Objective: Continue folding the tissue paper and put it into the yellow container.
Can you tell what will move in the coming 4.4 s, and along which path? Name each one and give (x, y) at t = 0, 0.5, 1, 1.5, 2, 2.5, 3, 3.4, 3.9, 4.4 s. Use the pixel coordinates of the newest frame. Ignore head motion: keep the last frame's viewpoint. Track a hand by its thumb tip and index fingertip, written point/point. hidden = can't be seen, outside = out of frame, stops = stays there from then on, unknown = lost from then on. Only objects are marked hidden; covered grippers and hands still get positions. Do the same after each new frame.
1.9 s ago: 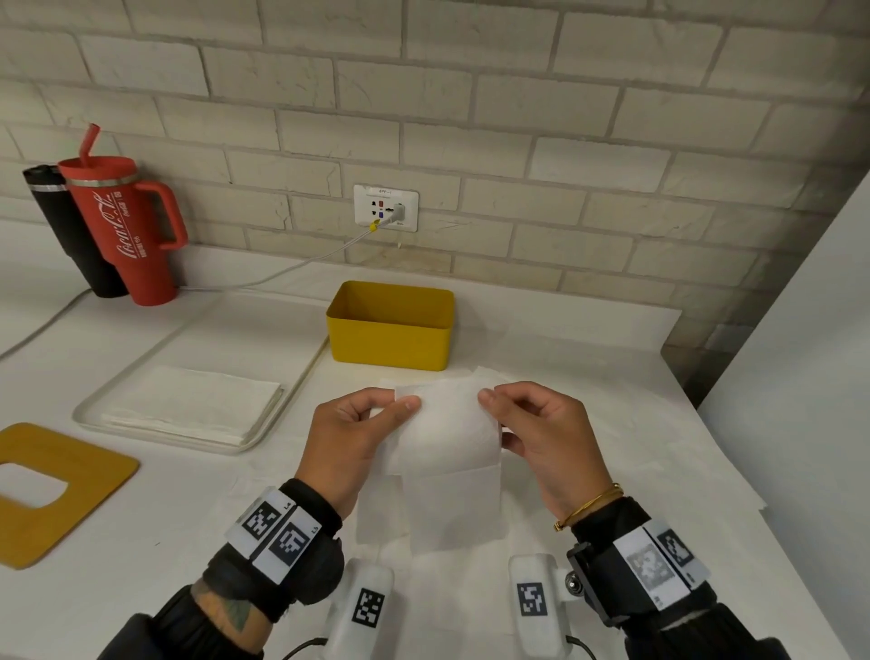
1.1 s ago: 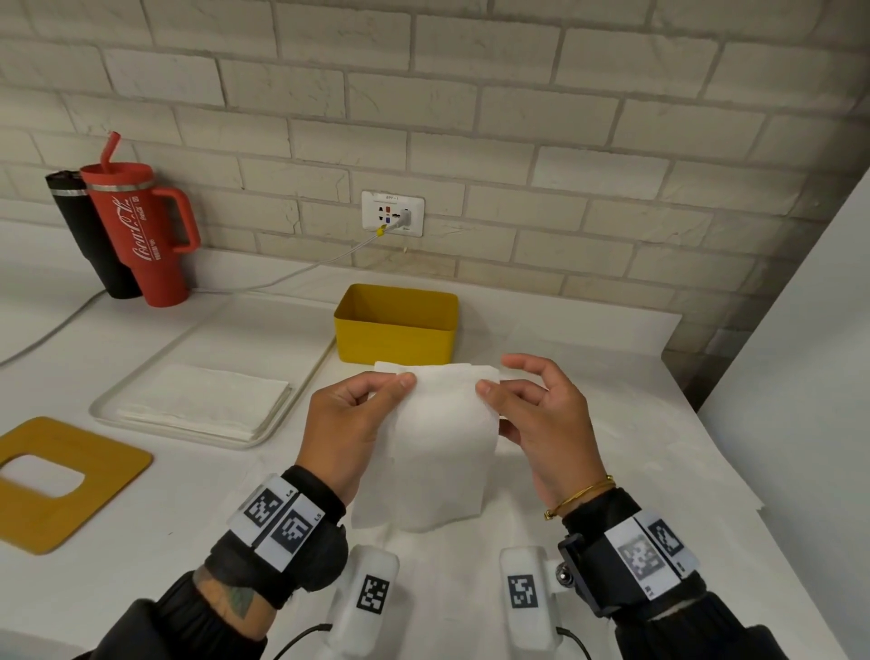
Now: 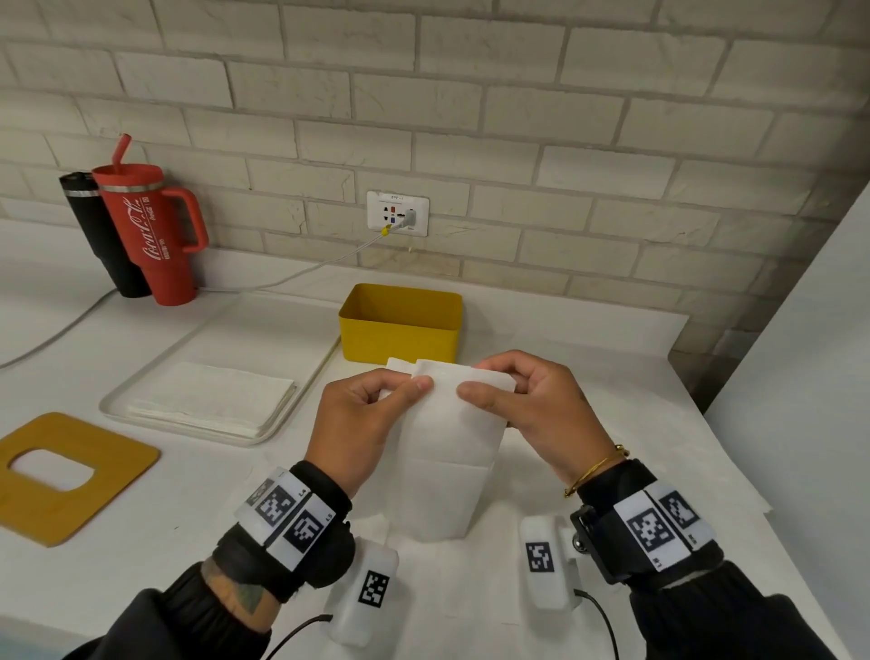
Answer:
stack of folded white tissues: (444, 449) (441, 456) (514, 353) (471, 414) (447, 427) (446, 437) (444, 431) (433, 430) (437, 435) (415, 422)
left hand: (424, 380)/(426, 393) (442, 407)/(441, 409) (407, 428)/(412, 428) (425, 351)/(441, 339) (413, 369)/(433, 348) (423, 352)/(448, 353) (431, 359)/(454, 360) (413, 351)/(432, 366) (428, 353)/(445, 360) (375, 467)/(371, 401)
right hand: (467, 387)/(471, 377) (439, 381)/(439, 385) (542, 265)/(544, 269) (460, 352)/(462, 355) (476, 359)/(475, 360) (453, 346)/(450, 358) (448, 347)/(448, 361) (477, 368)/(481, 369) (458, 373)/(459, 359) (419, 349)/(419, 346)

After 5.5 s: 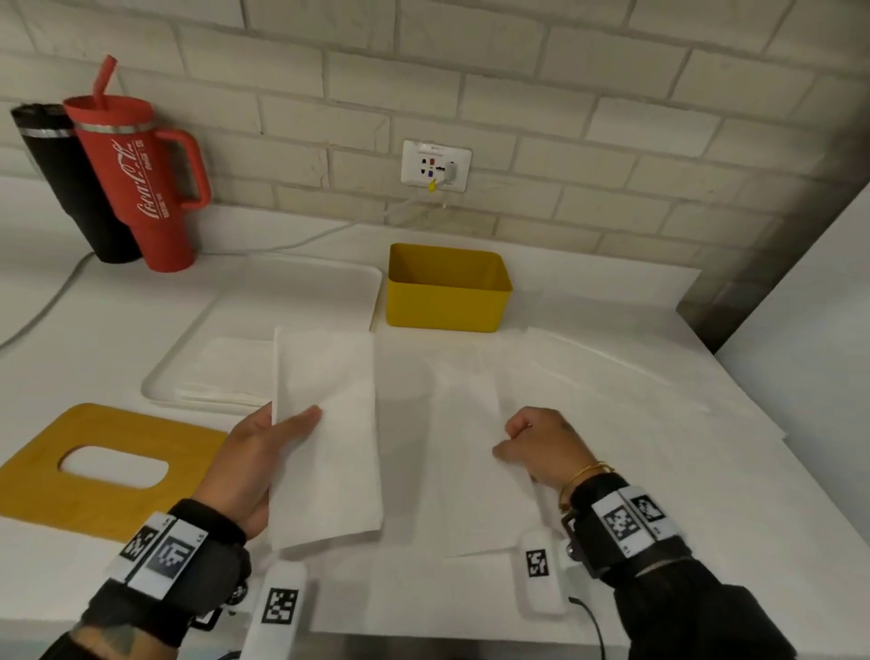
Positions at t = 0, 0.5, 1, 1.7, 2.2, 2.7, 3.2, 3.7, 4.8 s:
stack of folded white tissues: (329, 438) (360, 436) (375, 424) (374, 423) (365, 409) (376, 411) (414, 389) (411, 386) (392, 383)
white tissue sheet: (473, 460) (519, 446) (495, 461) (410, 416) (424, 401) (432, 390) (421, 385) hidden hidden
left hand: (316, 412)/(326, 402) (353, 411)/(365, 407) (368, 402)/(379, 395) (381, 372)/(409, 382) (354, 355)/(386, 358) (376, 349)/(394, 342) (374, 331)/(401, 328) (381, 336)/(406, 332) (357, 330)/(388, 335)
right hand: (493, 449)/(504, 439) (547, 405)/(560, 402) (501, 449)/(525, 444) (390, 398)/(388, 383) (436, 368)/(453, 383) (442, 373)/(445, 354) (430, 359)/(436, 347) (420, 355)/(425, 347) (406, 386)/(407, 370)

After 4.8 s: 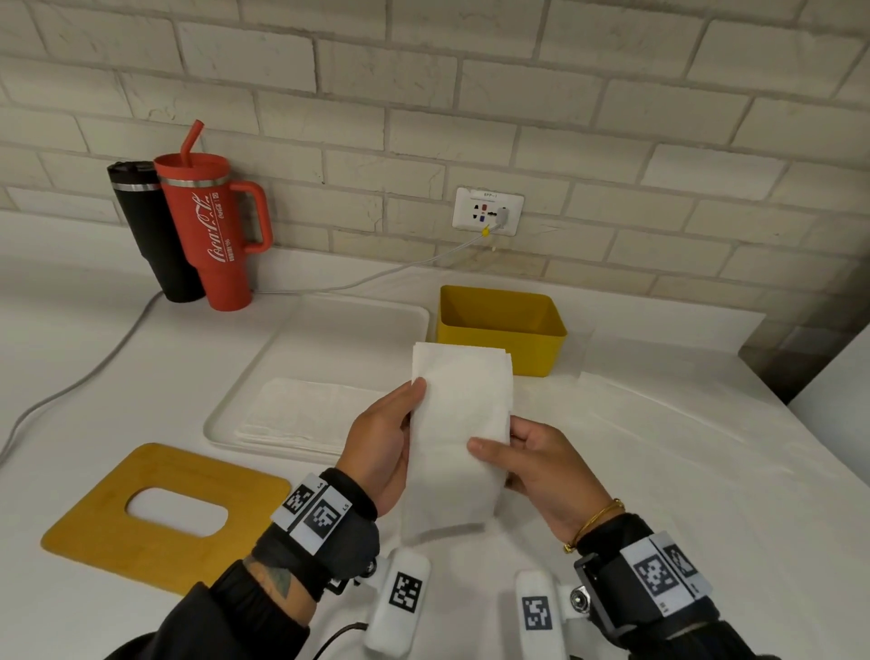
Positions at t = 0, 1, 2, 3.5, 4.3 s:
stack of folded white tissues: (457, 438) (478, 451) (602, 445) (587, 482) (613, 475)
white tissue sheet: hidden hidden (685, 465) (659, 472) (680, 469)
left hand: (424, 383)/(452, 387) (432, 356)/(462, 353) (586, 403)/(581, 390) (564, 439)/(566, 430) (590, 434)/(593, 426)
right hand: (472, 442)/(469, 423) (481, 482)/(474, 453) (703, 446)/(689, 438) (656, 446)/(648, 450) (671, 457)/(663, 429)

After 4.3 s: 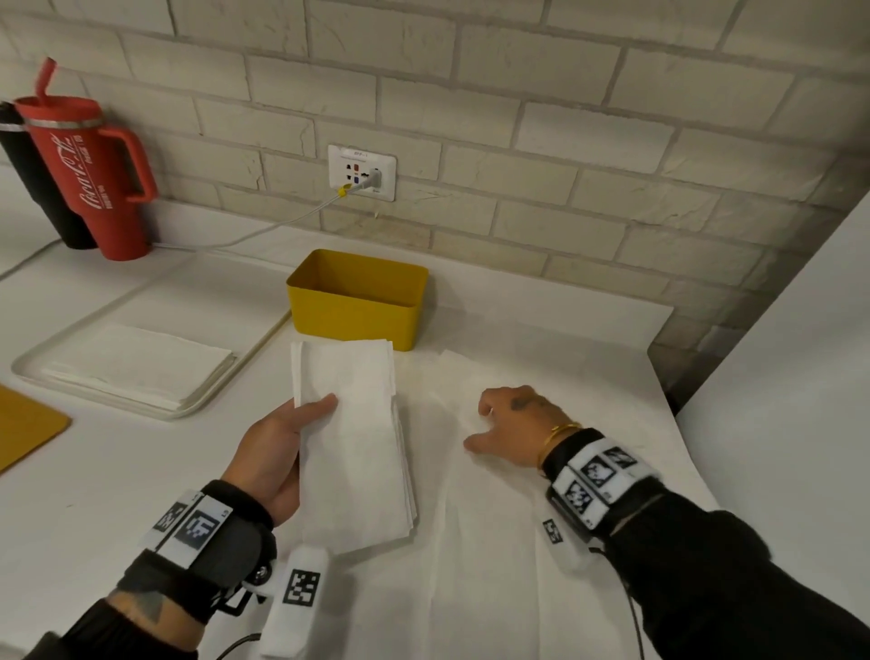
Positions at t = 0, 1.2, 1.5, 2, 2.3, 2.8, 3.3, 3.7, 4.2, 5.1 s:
stack of folded white tissues: (353, 446) (372, 417) (366, 416) (360, 423) (372, 418) (401, 418) (402, 414) (397, 421) (384, 419) (357, 419)
white tissue sheet: (483, 456) (449, 357) (400, 399) (417, 403) (439, 351) (402, 421) hidden hidden hidden hidden
left hand: (334, 399)/(348, 393) (336, 348)/(357, 350) (370, 357)/(393, 356) (355, 355)/(385, 363) (338, 346)/(368, 348) (338, 339)/(382, 343) (371, 346)/(402, 352) (363, 349)/(377, 318) (356, 356)/(385, 355) (326, 362)/(350, 354)
right hand: (467, 441)/(484, 413) (471, 330)/(455, 320) (379, 380)/(376, 356) (443, 368)/(447, 375) (468, 344)/(463, 332) (419, 359)/(417, 370) (425, 365)/(421, 374) (395, 423)/(392, 403) (396, 467)/(391, 441) (513, 418)/(537, 412)

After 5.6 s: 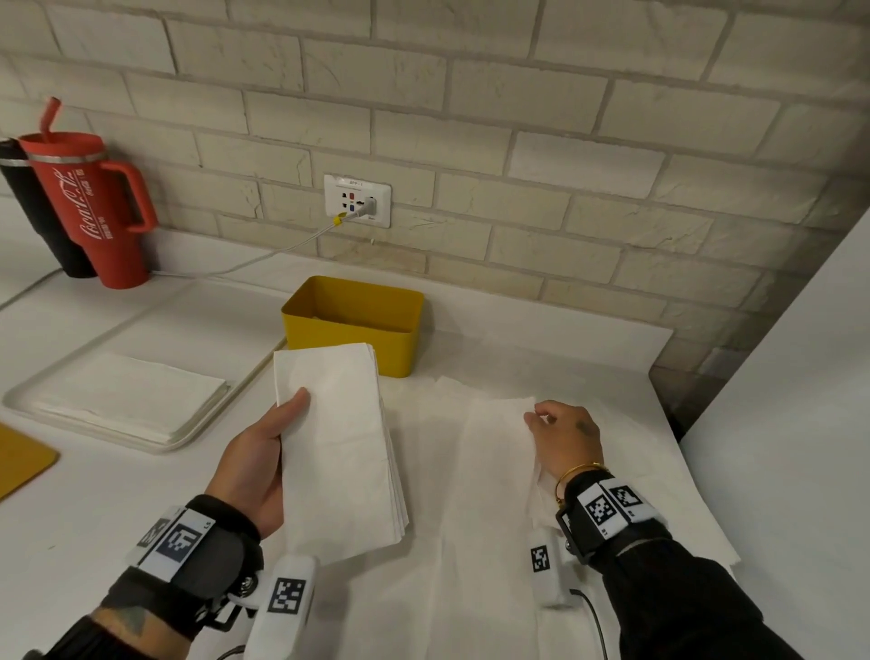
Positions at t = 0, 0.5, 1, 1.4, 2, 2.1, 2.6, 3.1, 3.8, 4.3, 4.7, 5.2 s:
stack of folded white tissues: (339, 452) (344, 447) (329, 451) (325, 462) (344, 463) (348, 466) (339, 474) (355, 475) (366, 474) (383, 457) (400, 454) (402, 454)
white tissue sheet: (489, 469) (503, 376) (464, 405) (506, 481) (532, 489) (519, 487) (476, 500) (493, 473) (429, 463) (468, 396) (403, 454) hidden
left hand: (307, 393)/(330, 383) (312, 388)/(334, 379) (296, 393)/(317, 383) (293, 406)/(316, 398) (315, 407)/(338, 401) (318, 408)/(339, 403) (306, 415)/(330, 410) (331, 411)/(349, 405) (396, 440)/(405, 416) (357, 391)/(377, 382) (341, 378)/(390, 385) (358, 383)/(391, 389)
right hand: (530, 414)/(529, 416) (551, 306)/(546, 309) (527, 289)/(520, 290) (535, 416)/(552, 406) (554, 469)/(566, 444) (525, 457)/(534, 428) (492, 468)/(510, 489) (501, 436)/(516, 446) (432, 412)/(460, 399) (496, 385)/(488, 364) (423, 412)/(414, 416) (421, 414)/(415, 425)

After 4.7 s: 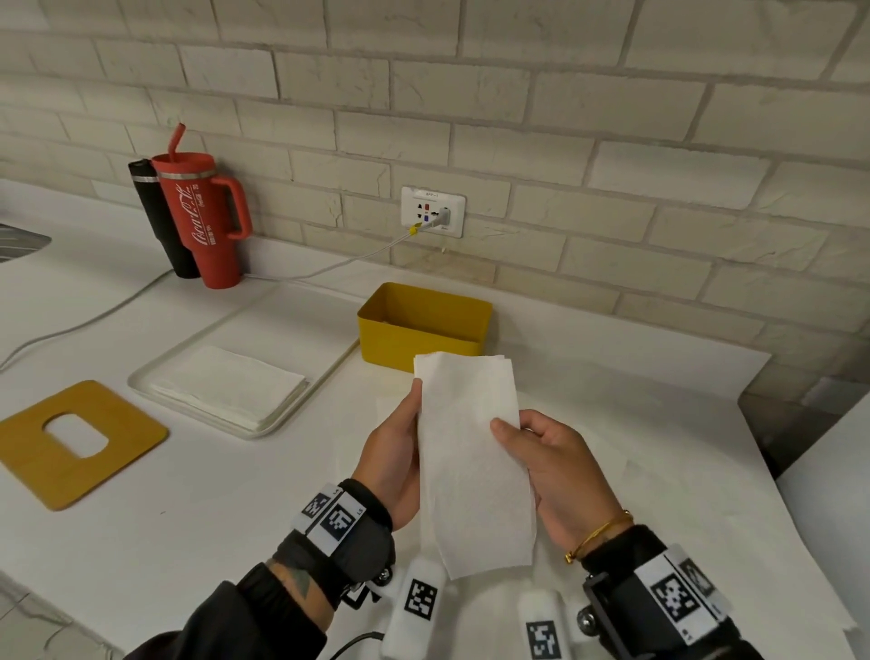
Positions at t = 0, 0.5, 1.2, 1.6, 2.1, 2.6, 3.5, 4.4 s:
stack of folded white tissues: (472, 463) (474, 462) (494, 482) (503, 485) (545, 427) (475, 435) (267, 419) (348, 337)
left hand: (418, 382)/(462, 393) (434, 388)/(464, 397) (485, 417)/(510, 410) (492, 421)/(515, 416) (484, 488)/(497, 482) (461, 408)/(465, 395) (230, 419)/(245, 404) (300, 309)/(291, 317)
right hand: (497, 422)/(486, 425) (494, 424)/(487, 435) (474, 403)/(480, 399) (482, 400)/(485, 403) (553, 333)/(554, 344) (513, 356)/(524, 331) (264, 418)/(279, 399) (393, 369)/(406, 346)

